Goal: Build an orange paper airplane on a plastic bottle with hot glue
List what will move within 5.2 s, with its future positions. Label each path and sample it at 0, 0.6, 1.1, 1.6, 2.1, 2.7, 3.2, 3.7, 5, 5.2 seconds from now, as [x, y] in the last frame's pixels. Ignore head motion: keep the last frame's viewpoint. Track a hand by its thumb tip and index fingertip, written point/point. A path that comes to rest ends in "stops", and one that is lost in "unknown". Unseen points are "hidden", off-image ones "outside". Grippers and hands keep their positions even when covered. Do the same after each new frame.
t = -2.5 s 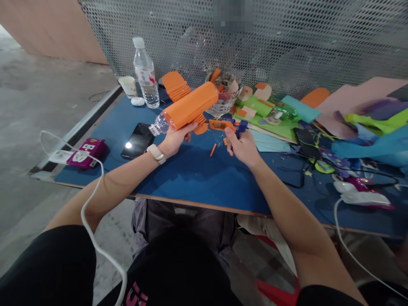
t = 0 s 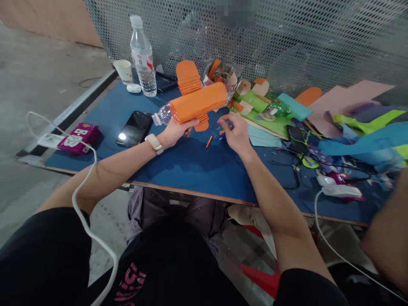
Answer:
right hand: [218, 117]/[216, 125] [243, 122]/[243, 124] [231, 128]/[235, 131] [210, 126]/[208, 120] [210, 127]/[209, 129] [247, 117]/[249, 121] [239, 120]/[239, 121] [236, 120]/[238, 120] [233, 122]/[233, 120] [232, 119]/[232, 119]

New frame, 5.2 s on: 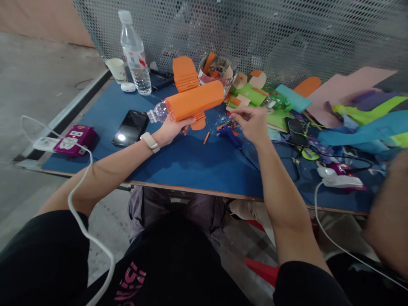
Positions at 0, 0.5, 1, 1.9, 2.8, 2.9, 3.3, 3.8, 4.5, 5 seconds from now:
small orange paper roll: [206, 138] [206, 138] [206, 138] [206, 138] [206, 138] [206, 138] [207, 137] [205, 136] [201, 121] [202, 121]
right hand: [228, 114]/[228, 114] [227, 111]/[228, 116] [233, 106]/[235, 127] [227, 105]/[227, 127] [225, 110]/[227, 132] [213, 119]/[225, 132] [202, 146]/[203, 136] [201, 144]/[204, 133] [193, 126]/[206, 112] [193, 127]/[206, 114]

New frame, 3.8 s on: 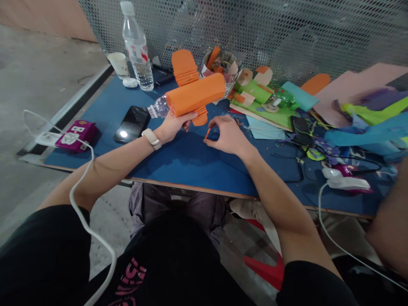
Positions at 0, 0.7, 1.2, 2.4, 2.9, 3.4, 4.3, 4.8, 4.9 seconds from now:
orange paper and bottle airplane: [193, 95] [191, 94] [192, 95] [197, 95] [197, 95] [199, 98] [201, 97] [204, 95] [206, 93]
small orange paper roll: [208, 133] [204, 117] [204, 118] hidden hidden hidden hidden hidden hidden
left hand: [198, 114]/[188, 119] [201, 111]/[190, 121] [200, 113]/[191, 123] [207, 114]/[196, 122] [208, 114]/[196, 123] [211, 115]/[197, 124] [209, 113]/[195, 119] [207, 115]/[194, 114] [204, 114]/[193, 106]
right hand: [203, 141]/[206, 130] [195, 123]/[209, 109] [195, 124]/[209, 111] [206, 116]/[206, 123] [208, 115]/[208, 123] [206, 114]/[206, 124] [204, 115]/[205, 124] [208, 114]/[209, 123] [208, 109]/[211, 122]

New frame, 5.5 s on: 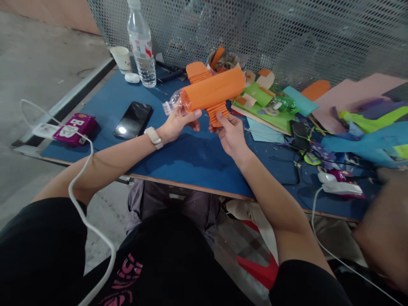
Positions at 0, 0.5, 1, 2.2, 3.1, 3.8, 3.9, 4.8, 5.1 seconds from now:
orange paper and bottle airplane: [210, 91] [208, 90] [218, 92] [191, 95] [186, 100] [183, 97] stops
left hand: [202, 113]/[197, 98] [203, 110]/[197, 99] [205, 128]/[205, 102] [185, 98]/[176, 86] [187, 107]/[188, 107] [206, 137]/[210, 140] [208, 141]/[211, 144] [207, 149]/[207, 153] [207, 147]/[210, 150]
right hand: [214, 105]/[214, 119] [214, 105]/[214, 120] [223, 96]/[222, 111] [217, 107]/[221, 112] [283, 88]/[257, 113] [270, 68]/[262, 94] [252, 55]/[253, 71] [244, 35]/[243, 24] [223, 59]/[222, 51]

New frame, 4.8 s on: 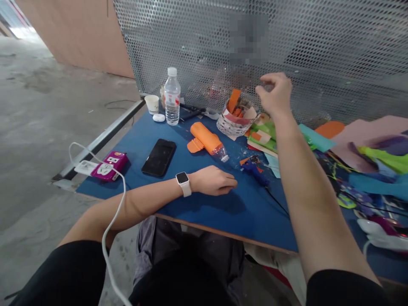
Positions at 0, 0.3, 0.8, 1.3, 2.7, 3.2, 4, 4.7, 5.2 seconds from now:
orange paper sheet: hidden hidden hidden [233, 97] [254, 93] [233, 162] [226, 170] stops
long orange paper strip: [234, 100] [234, 100] [242, 84] hidden [232, 95] stops
woven newspaper basket: [237, 119] [237, 119] [239, 119] [228, 118] [230, 120] [234, 120] stops
left hand: [228, 187]/[228, 190] [228, 184]/[230, 187] [229, 185]/[229, 188] [228, 186]/[228, 189] [228, 188]/[229, 190] [227, 155]/[225, 146] [228, 158]/[225, 157] [230, 160]/[227, 159] [231, 153]/[224, 162]
right hand: [258, 89]/[256, 81] [238, 104]/[237, 98] [237, 90]/[239, 82] [232, 103]/[234, 90] [226, 95]/[236, 89] [222, 166]/[225, 160] [231, 163]/[230, 160] stops

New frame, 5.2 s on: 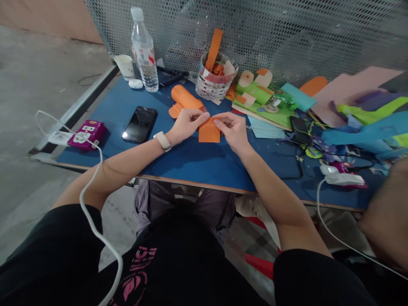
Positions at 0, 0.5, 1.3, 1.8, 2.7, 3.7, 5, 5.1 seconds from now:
orange paper sheet: [209, 131] [210, 133] [205, 137] [206, 135] [206, 138] [207, 138] [210, 144] [210, 145]
left hand: [211, 113]/[207, 124] [213, 121]/[209, 125] [208, 125]/[208, 126] [210, 123]/[207, 127] [210, 126]/[208, 127] [213, 126]/[208, 129] [213, 134]/[213, 137] [213, 134]/[213, 138]
right hand: [211, 119]/[211, 120] [208, 122]/[209, 123] [205, 127]/[209, 128] [207, 127]/[211, 126] [207, 127]/[210, 127] [207, 126]/[210, 127] [212, 134]/[213, 134] [212, 135]/[213, 135]

